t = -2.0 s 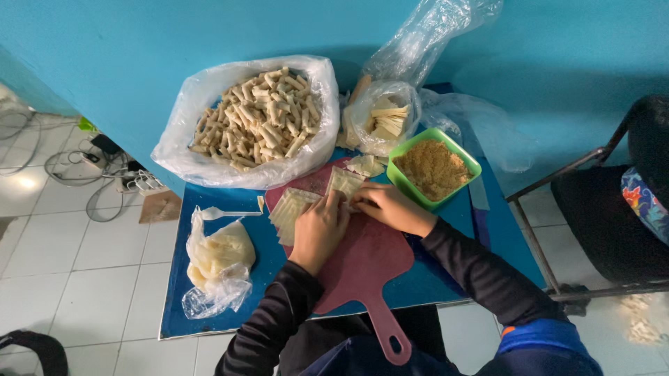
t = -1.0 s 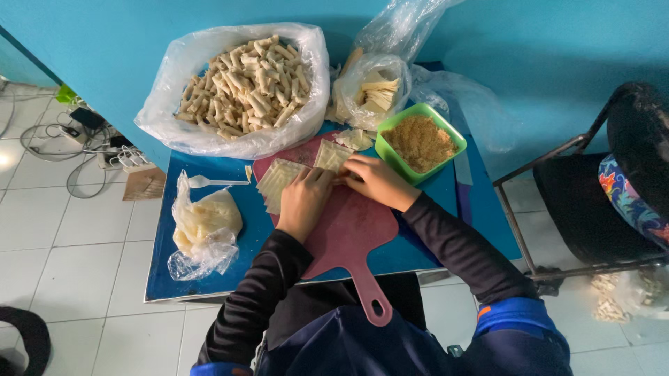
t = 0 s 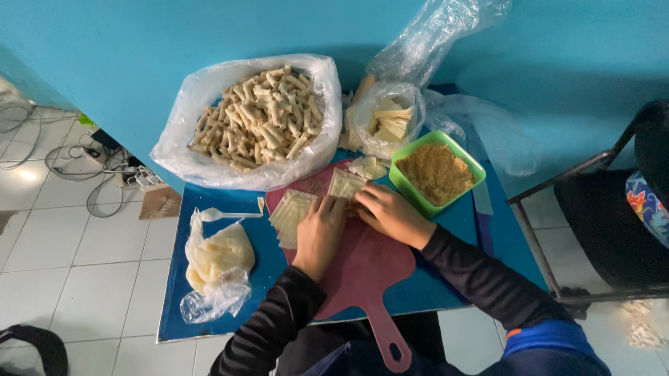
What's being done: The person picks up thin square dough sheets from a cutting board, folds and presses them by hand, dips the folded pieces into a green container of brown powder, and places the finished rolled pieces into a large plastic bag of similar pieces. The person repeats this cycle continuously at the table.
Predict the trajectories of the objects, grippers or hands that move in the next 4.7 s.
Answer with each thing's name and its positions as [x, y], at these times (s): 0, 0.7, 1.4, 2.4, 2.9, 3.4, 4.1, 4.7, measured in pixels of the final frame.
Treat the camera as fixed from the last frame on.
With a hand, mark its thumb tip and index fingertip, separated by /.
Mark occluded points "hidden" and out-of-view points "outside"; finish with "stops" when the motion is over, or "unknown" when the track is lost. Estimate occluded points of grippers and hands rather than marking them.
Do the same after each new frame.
thin square dough sheet: [345, 187] [344, 191] [345, 190] [347, 186] [347, 183] [354, 178] [348, 147] hidden
left hand: [344, 213]/[345, 206] [339, 222]/[343, 208] [344, 214]/[344, 204] [338, 214]/[339, 192] [339, 211]/[341, 186] [337, 212]/[328, 172] [341, 203]/[334, 178] [337, 204]/[331, 193]
right hand: [360, 213]/[356, 200] [356, 212]/[357, 204] [359, 215]/[357, 202] [363, 205]/[355, 195] [361, 198]/[357, 188] [359, 187]/[359, 178] [345, 141]/[347, 137] [430, 172]/[429, 165]

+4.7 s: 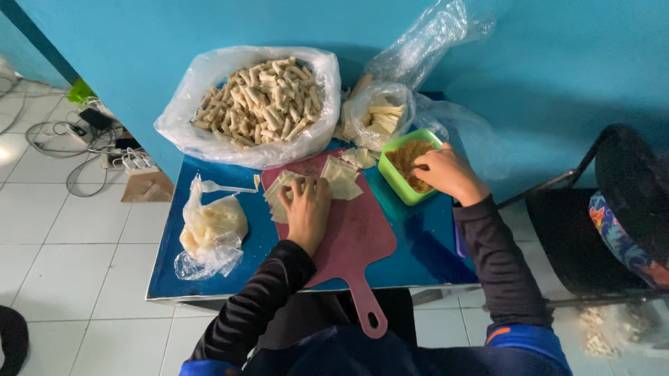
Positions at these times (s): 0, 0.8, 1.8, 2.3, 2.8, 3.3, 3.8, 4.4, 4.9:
left hand: [326, 193]/[322, 182] [331, 193]/[324, 180] [337, 198]/[325, 185] [327, 192]/[322, 187] [327, 193]/[323, 183] [332, 192]/[330, 183] [336, 194]/[332, 182] [332, 196]/[331, 183] [331, 202]/[331, 193]
right hand: [415, 171]/[414, 164] [412, 168]/[417, 168] [344, 193]/[338, 186] [343, 192]/[341, 187] [342, 190]/[342, 184] [352, 193]/[358, 187] [344, 188]/[348, 179] [343, 194]/[341, 185] [347, 196]/[344, 192]

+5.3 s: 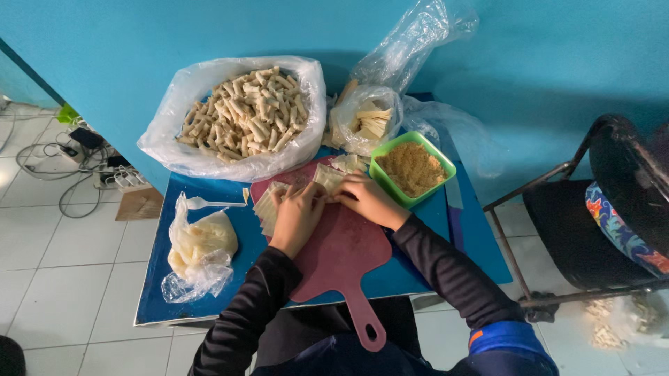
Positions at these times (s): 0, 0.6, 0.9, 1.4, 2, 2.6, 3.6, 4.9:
left hand: [323, 198]/[321, 195] [325, 195]/[322, 192] [326, 203]/[325, 195] [320, 194]/[322, 184] [319, 197]/[324, 188] [320, 197]/[324, 181] [318, 203]/[324, 195] [320, 206]/[325, 194]
right hand: [336, 200]/[336, 195] [336, 199]/[336, 192] [337, 202]/[336, 192] [338, 194]/[336, 187] [337, 191]/[337, 185] [344, 194]/[334, 181] [332, 178]/[328, 170] [398, 175]/[396, 168]

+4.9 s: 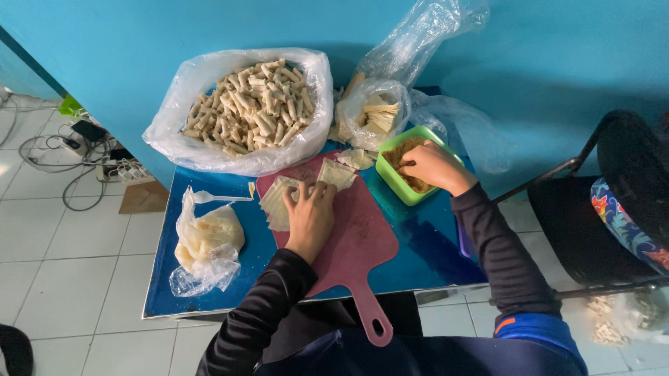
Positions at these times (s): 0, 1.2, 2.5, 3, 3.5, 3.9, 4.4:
left hand: [325, 201]/[330, 189] [322, 190]/[309, 179] [326, 186]/[323, 181] [329, 186]/[327, 178] [324, 197]/[333, 182] [323, 197]/[332, 180] [328, 183]/[327, 175]
right hand: [403, 170]/[401, 163] [329, 180]/[331, 175] [335, 175]/[340, 171] [352, 174]/[357, 169] [341, 174]/[342, 168] [336, 179]/[335, 171] [340, 186]/[338, 173]

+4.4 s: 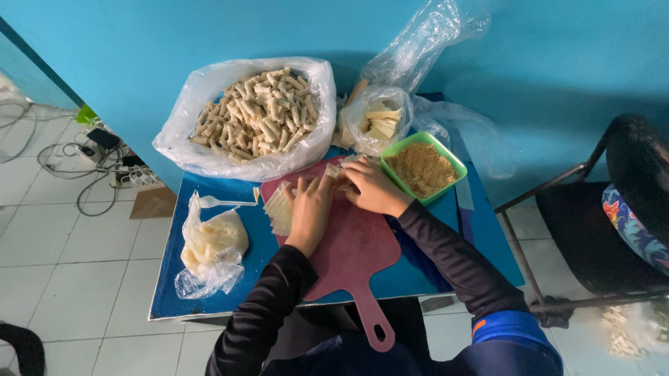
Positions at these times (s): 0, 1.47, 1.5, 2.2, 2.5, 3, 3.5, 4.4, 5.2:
left hand: [332, 188]/[331, 180] [333, 180]/[330, 175] [333, 181]/[330, 176] [331, 178]/[326, 175] [330, 181]/[327, 176] [328, 180]/[325, 156] [321, 179]/[321, 155] [335, 191]/[336, 177] [334, 193]/[338, 182]
right hand: [344, 191]/[342, 178] [342, 182]/[339, 175] [342, 182]/[339, 174] [338, 180]/[338, 172] [339, 184]/[338, 175] [341, 181]/[332, 169] [337, 172]/[328, 161] [386, 109]/[386, 107] [407, 178]/[404, 172]

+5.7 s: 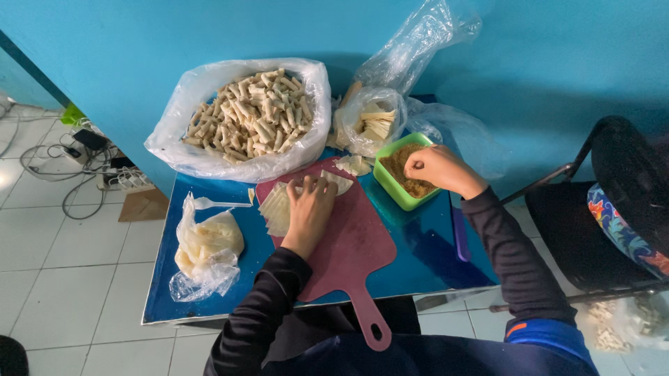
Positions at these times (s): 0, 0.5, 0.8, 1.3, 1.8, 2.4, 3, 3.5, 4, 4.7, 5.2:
left hand: [327, 194]/[331, 184] [322, 192]/[307, 180] [318, 190]/[307, 179] [327, 187]/[308, 180] [316, 190]/[307, 181] [328, 184]/[318, 177] [328, 189]/[325, 178] [330, 189]/[323, 174] [330, 189]/[327, 182] [330, 190]/[320, 176] [326, 190]/[329, 175]
right hand: [407, 172]/[409, 169] [351, 170]/[354, 168] [325, 187]/[327, 183] [328, 184]/[326, 180] [330, 182]/[330, 179] [344, 178]/[347, 174] [335, 181]/[342, 172] [334, 177]/[334, 173] [336, 182]/[334, 172] [331, 187]/[330, 178] [340, 186]/[329, 178]

